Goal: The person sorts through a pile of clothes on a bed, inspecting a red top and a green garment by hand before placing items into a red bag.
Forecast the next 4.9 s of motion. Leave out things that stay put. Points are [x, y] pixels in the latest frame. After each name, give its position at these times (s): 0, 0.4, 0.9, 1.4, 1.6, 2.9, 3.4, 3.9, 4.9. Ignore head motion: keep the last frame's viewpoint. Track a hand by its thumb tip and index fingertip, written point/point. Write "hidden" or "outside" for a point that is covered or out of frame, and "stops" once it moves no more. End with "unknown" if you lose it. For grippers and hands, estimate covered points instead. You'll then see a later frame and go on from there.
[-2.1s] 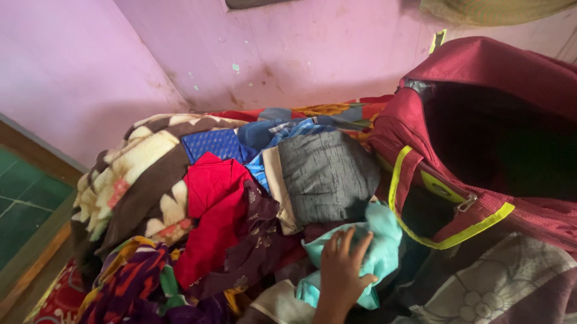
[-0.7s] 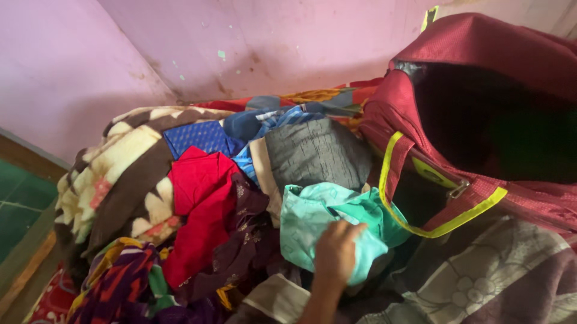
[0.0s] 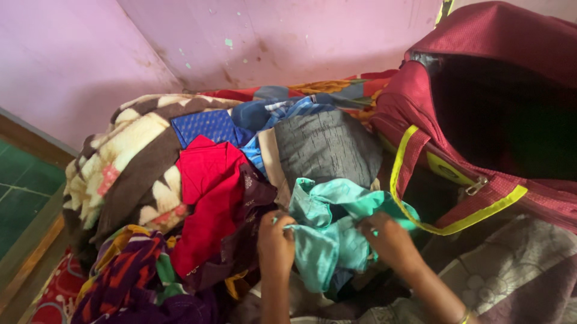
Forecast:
mint green patterned blouse: [335, 229] [333, 223] [347, 216] [345, 217] [346, 215] [339, 214] [323, 222] [302, 215] [309, 212]
left hand: [292, 229]/[293, 222] [274, 222]/[276, 214] [313, 220]/[314, 210] [302, 227]/[307, 219] [296, 225]/[301, 208] [342, 229]/[336, 213] [267, 216]/[264, 210] [224, 218]/[217, 211] [233, 221]/[227, 212]
right hand: [362, 231]/[360, 226] [381, 211]/[381, 197] [338, 246]/[332, 228] [343, 239]/[333, 224] [336, 243]/[327, 222] [343, 232]/[340, 222] [381, 215]/[379, 198] [379, 212]/[386, 194] [393, 188]/[386, 172]

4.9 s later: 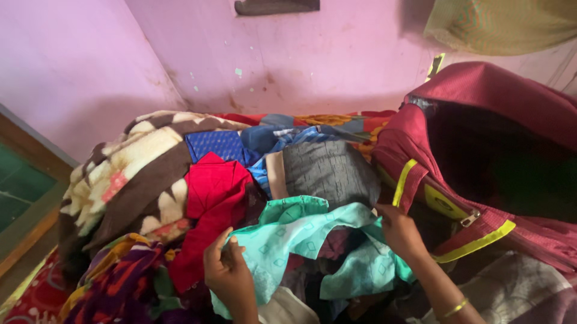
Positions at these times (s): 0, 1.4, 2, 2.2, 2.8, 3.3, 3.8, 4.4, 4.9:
mint green patterned blouse: [307, 236] [313, 248] [284, 220] [293, 249] [288, 237] [307, 244] [305, 243] [310, 241] [313, 236]
left hand: [234, 238]/[229, 229] [231, 240]/[226, 231] [232, 240]/[229, 231] [245, 239]/[241, 232] [259, 235]/[256, 228] [272, 235]/[269, 227] [286, 237]/[284, 229] [282, 235]/[279, 227] [274, 234]/[271, 226]
right hand: [385, 220]/[379, 204] [403, 241]/[400, 229] [340, 259]/[340, 258] [360, 279]/[359, 271] [301, 260]/[303, 231] [388, 237]/[390, 221] [345, 242]/[342, 231] [292, 180]/[301, 169] [316, 183]/[314, 171]

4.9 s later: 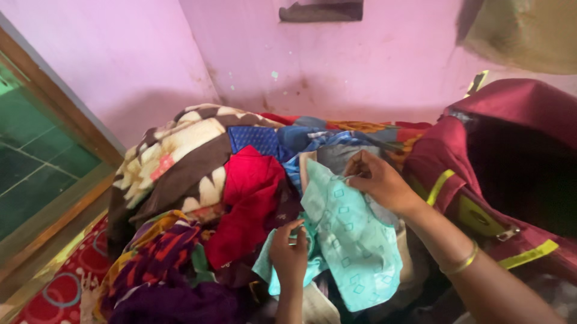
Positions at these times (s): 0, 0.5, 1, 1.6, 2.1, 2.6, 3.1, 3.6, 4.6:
mint green patterned blouse: [343, 234] [363, 236] [365, 248] [375, 226] [406, 227] [423, 219] [400, 227] [366, 236] [383, 241]
left hand: [303, 229]/[301, 221] [301, 229]/[298, 221] [299, 228]/[296, 221] [292, 227]/[291, 220] [283, 229]/[280, 220] [277, 231]/[274, 223] [284, 229]/[280, 221] [286, 229]/[282, 220] [280, 229]/[278, 222]
right hand: [350, 183]/[349, 172] [473, 184]/[465, 172] [441, 212]/[440, 201] [434, 144]/[449, 133] [479, 132]/[483, 130] [519, 135]/[524, 126] [495, 174]/[488, 161] [425, 197]/[428, 192] [501, 158]/[485, 149]

